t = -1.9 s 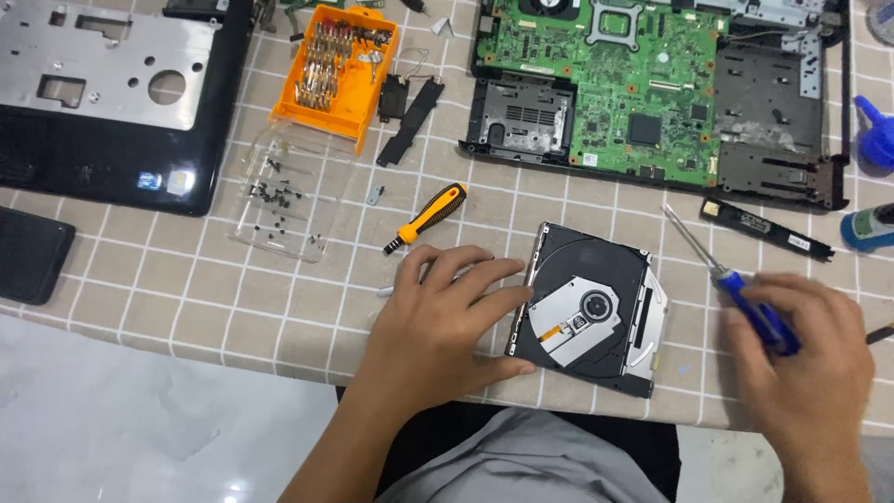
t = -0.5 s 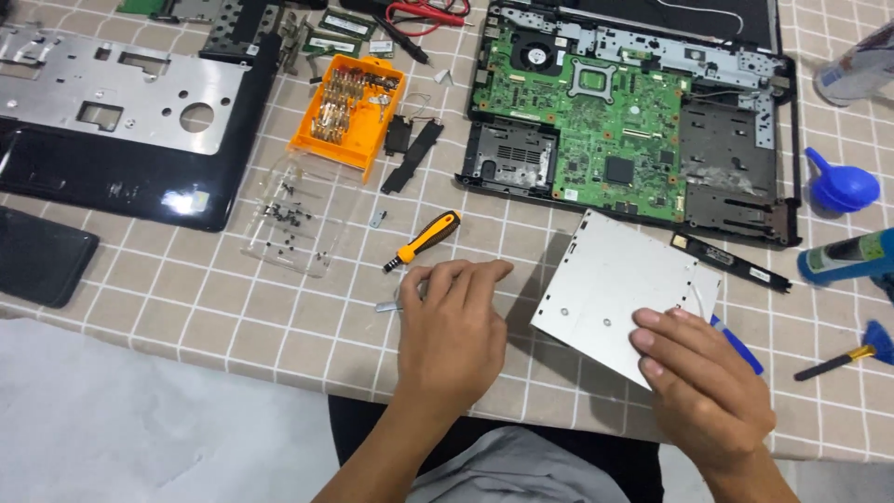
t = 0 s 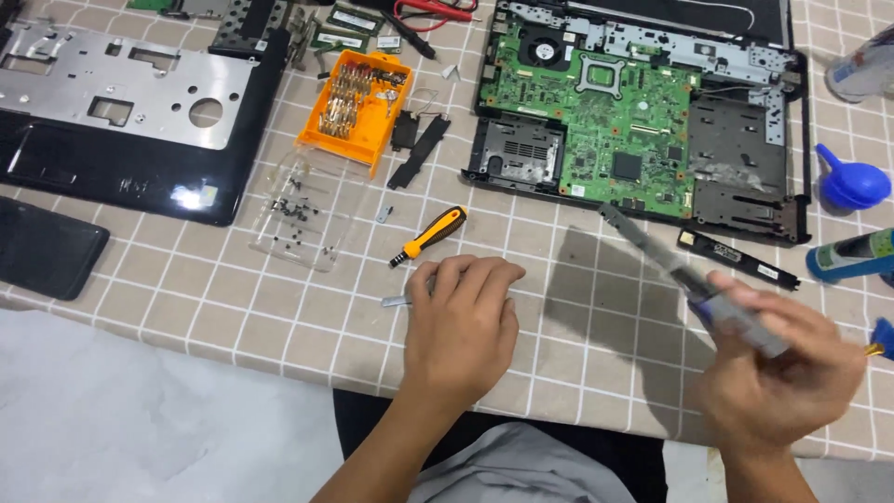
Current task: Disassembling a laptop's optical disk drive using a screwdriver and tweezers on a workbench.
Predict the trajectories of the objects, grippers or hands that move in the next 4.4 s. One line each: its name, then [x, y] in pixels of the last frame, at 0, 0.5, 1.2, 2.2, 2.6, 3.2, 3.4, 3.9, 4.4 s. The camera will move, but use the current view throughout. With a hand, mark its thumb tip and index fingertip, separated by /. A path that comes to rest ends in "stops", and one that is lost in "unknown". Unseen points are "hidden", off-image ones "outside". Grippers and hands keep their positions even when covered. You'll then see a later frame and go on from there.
slim optical disk drive: [691, 279] [677, 298] [590, 347] [573, 378] [562, 373] [551, 378] [549, 380] [552, 374] [551, 372]
left hand: [506, 302]/[520, 275] [529, 299]/[528, 270] [505, 353]/[518, 309] [499, 297]/[505, 282] [540, 347]/[512, 269] [535, 352]/[520, 281] [534, 353]/[524, 280] [532, 349]/[516, 281] [536, 350]/[516, 270]
right hand: [720, 305]/[785, 320] [742, 300]/[792, 279] [637, 318]/[657, 309] [590, 335]/[602, 295] [579, 372]/[602, 301] [554, 405]/[590, 309] [552, 408]/[590, 315] [566, 384]/[579, 308] [572, 259]/[566, 256]

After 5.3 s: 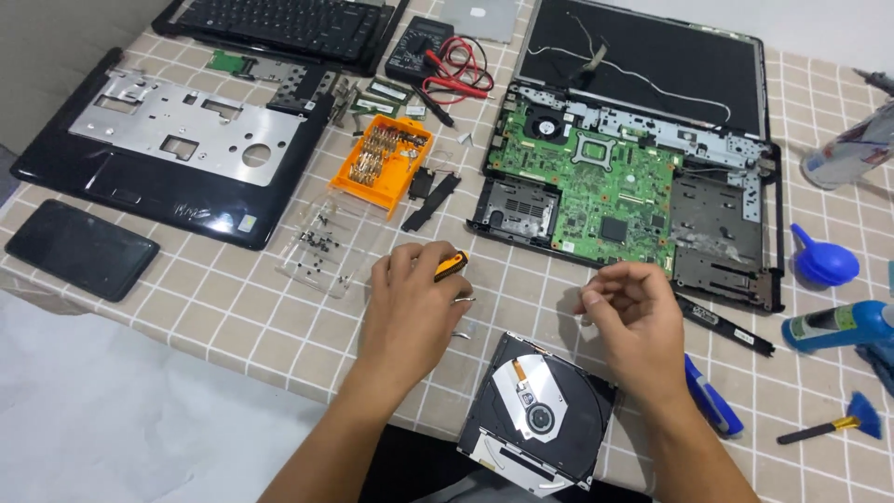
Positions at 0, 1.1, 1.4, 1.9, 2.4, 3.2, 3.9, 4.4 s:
orange and black screwdriver: [444, 267] [444, 267] [444, 267] [444, 267] [444, 267] [444, 267] [444, 267] [425, 281]
left hand: [458, 306]/[463, 294] [372, 265]/[387, 236] [338, 182]/[360, 164] [359, 179]/[375, 173] [343, 173]/[379, 164] [397, 272]/[395, 247] [382, 306]/[374, 301] [366, 306]/[371, 283]
right hand: [585, 296]/[602, 274] [582, 297]/[587, 278] [587, 297]/[595, 271] [593, 303]/[597, 279] [590, 302]/[594, 281] [577, 299]/[584, 281] [531, 323]/[525, 303] [437, 305]/[425, 301]

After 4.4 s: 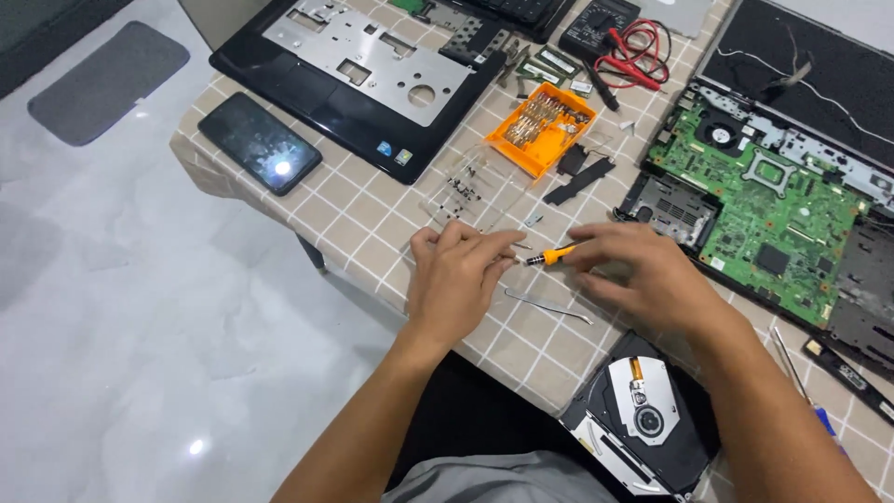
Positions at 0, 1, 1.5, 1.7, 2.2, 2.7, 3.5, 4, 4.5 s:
orange and black screwdriver: [559, 254] [559, 258] [566, 257] [577, 262] [567, 309] [579, 356] [589, 368] stops
small metal screwdriver bit: [518, 260] [517, 258] [567, 278] [591, 288] [662, 315] [686, 361] [690, 368] stops
left hand: [507, 261]/[519, 240] [507, 259]/[509, 223] [548, 281]/[558, 248] [561, 274]/[580, 253] [619, 321]/[601, 303] [647, 372]/[624, 344] [654, 384]/[638, 359] stops
right hand: [580, 279]/[570, 271] [578, 284]/[566, 253] [586, 282]/[573, 257] [613, 272]/[599, 254] [701, 326]/[731, 285] [703, 372]/[727, 322] [689, 376]/[721, 322] [692, 376]/[720, 330] [689, 378]/[713, 336]

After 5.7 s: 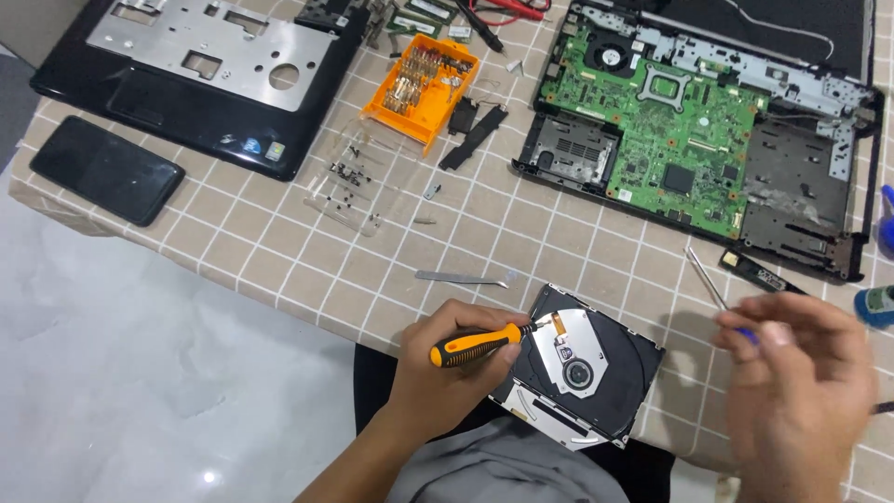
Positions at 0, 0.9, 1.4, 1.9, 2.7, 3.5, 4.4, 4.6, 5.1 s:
orange and black screwdriver: [482, 344] [482, 342] [485, 346] [489, 349] [489, 351] [489, 351] [509, 382] [532, 396] [534, 405]
left hand: [516, 349]/[502, 327] [515, 346]/[506, 321] [518, 348]/[512, 328] [520, 359]/[516, 329] [519, 361]/[515, 331] [519, 359]/[515, 329] [541, 376]/[536, 353] [554, 375]/[552, 364] [546, 385]/[544, 367]
right hand: [766, 328]/[782, 303] [787, 365]/[792, 356] [727, 353]/[738, 350] [718, 352]/[731, 349] [718, 351]/[726, 345] [719, 353]/[728, 347] [656, 409]/[664, 390] [547, 439]/[559, 428] [537, 420]/[537, 409]

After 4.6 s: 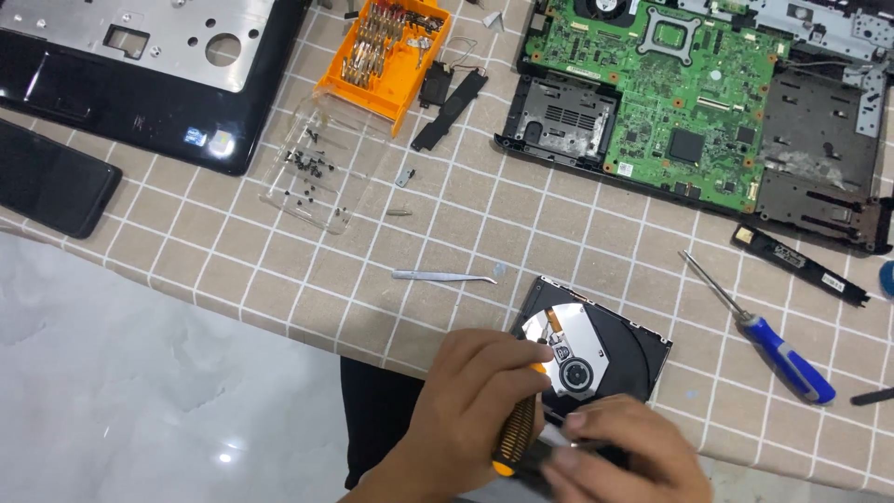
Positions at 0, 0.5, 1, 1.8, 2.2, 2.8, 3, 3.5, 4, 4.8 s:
slim optical disk drive: [584, 363] [584, 363] [584, 363] [561, 360] [562, 361] [564, 362] [566, 363] [567, 363] [568, 364] [575, 362]
orange and black screwdriver: [521, 419] [524, 427] [605, 381] [610, 288] [605, 288] [600, 303] [600, 305] [594, 311] [598, 304] [696, 284]
small metal screwdriver bit: hidden hidden hidden [533, 314] [531, 313] [530, 314] [527, 314] [526, 313] [527, 313] [598, 291]
left hand: [545, 394]/[542, 381] [537, 398]/[535, 382] [518, 372]/[505, 329] [502, 350]/[508, 323] [502, 350]/[508, 323] [501, 350]/[515, 325] stops
right hand: [540, 460]/[553, 449] [528, 446]/[527, 436] [601, 411]/[644, 373] [625, 290]/[664, 270] [616, 290]/[654, 271] [611, 311]/[657, 290] [610, 315]/[657, 293] [604, 326]/[647, 297] [609, 320]/[652, 290] [718, 295]/[769, 278]

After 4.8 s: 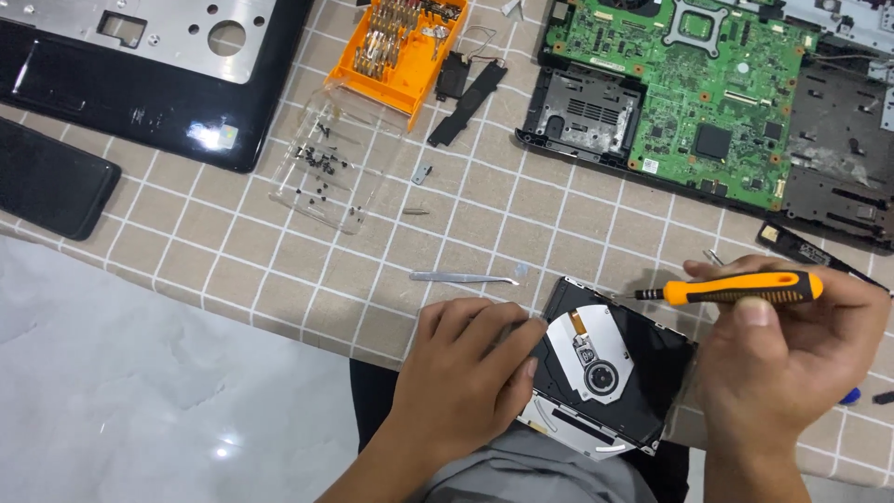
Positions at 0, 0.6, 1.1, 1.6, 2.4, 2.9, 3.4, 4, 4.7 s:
orange and black screwdriver: [729, 289] [707, 337] [671, 378] [670, 377] [677, 367] [679, 364] [685, 318] [693, 314] [702, 317]
small metal screwdriver bit: [624, 295] [617, 300] [614, 313] [610, 313] [607, 309] [609, 308] [615, 296] stops
left hand: [528, 360]/[542, 329] [528, 366]/[554, 336] [563, 356]/[574, 325] [579, 332]/[586, 307] [567, 333]/[596, 307] [568, 335]/[597, 313] [569, 334]/[599, 309] [575, 338]/[593, 311] [577, 329]/[587, 301]
right hand: [753, 301]/[808, 284] [715, 358]/[778, 334] [646, 419]/[722, 395] [652, 413]/[720, 387] [675, 400]/[728, 373] [679, 392]/[733, 369] [676, 334]/[705, 304] [683, 325]/[725, 292] [703, 328]/[743, 311]

